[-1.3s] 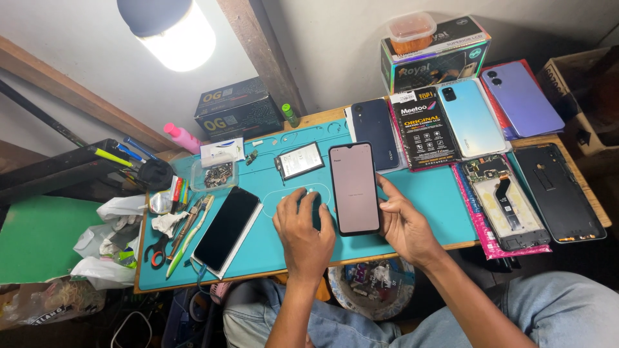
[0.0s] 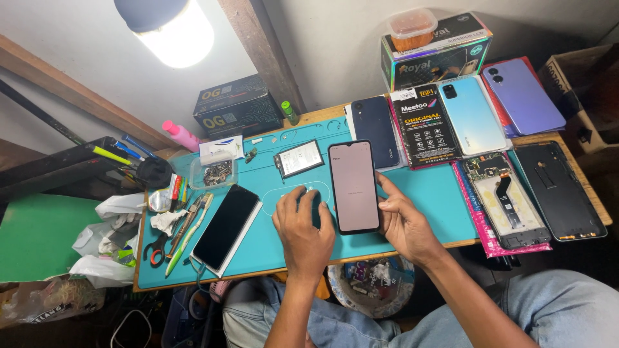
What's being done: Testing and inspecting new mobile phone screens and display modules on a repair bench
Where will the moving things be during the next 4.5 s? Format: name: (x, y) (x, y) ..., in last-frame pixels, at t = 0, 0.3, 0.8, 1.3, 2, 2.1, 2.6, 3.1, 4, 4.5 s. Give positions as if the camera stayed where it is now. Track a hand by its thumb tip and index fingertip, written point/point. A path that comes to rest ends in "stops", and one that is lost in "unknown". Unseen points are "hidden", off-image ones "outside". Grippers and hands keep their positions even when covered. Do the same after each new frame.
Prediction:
smartphone with lit pinkish screen: (354, 187) (354, 186) (355, 187) (354, 187) (357, 190) (357, 192) (355, 201) (355, 208) (348, 209) (348, 209)
black phone display with dark screen: (225, 227) (225, 227) (225, 227) (225, 227) (225, 227) (225, 227) (225, 227) (225, 221) (211, 219) (210, 219)
left hand: (320, 205)/(317, 195) (321, 204)/(317, 194) (321, 204)/(317, 194) (321, 205)/(317, 194) (320, 204)/(318, 194) (317, 204)/(317, 195) (244, 240)/(242, 227) (234, 240)/(215, 207) (217, 243)/(200, 218) (217, 244)/(196, 213)
right hand: (383, 203)/(371, 169) (383, 203)/(371, 169) (384, 203)/(371, 169) (383, 204)/(371, 169) (373, 208)/(370, 169) (369, 208)/(369, 170) (364, 201)/(365, 179) (354, 206)/(364, 182) (246, 234)/(249, 211) (231, 231)/(240, 216)

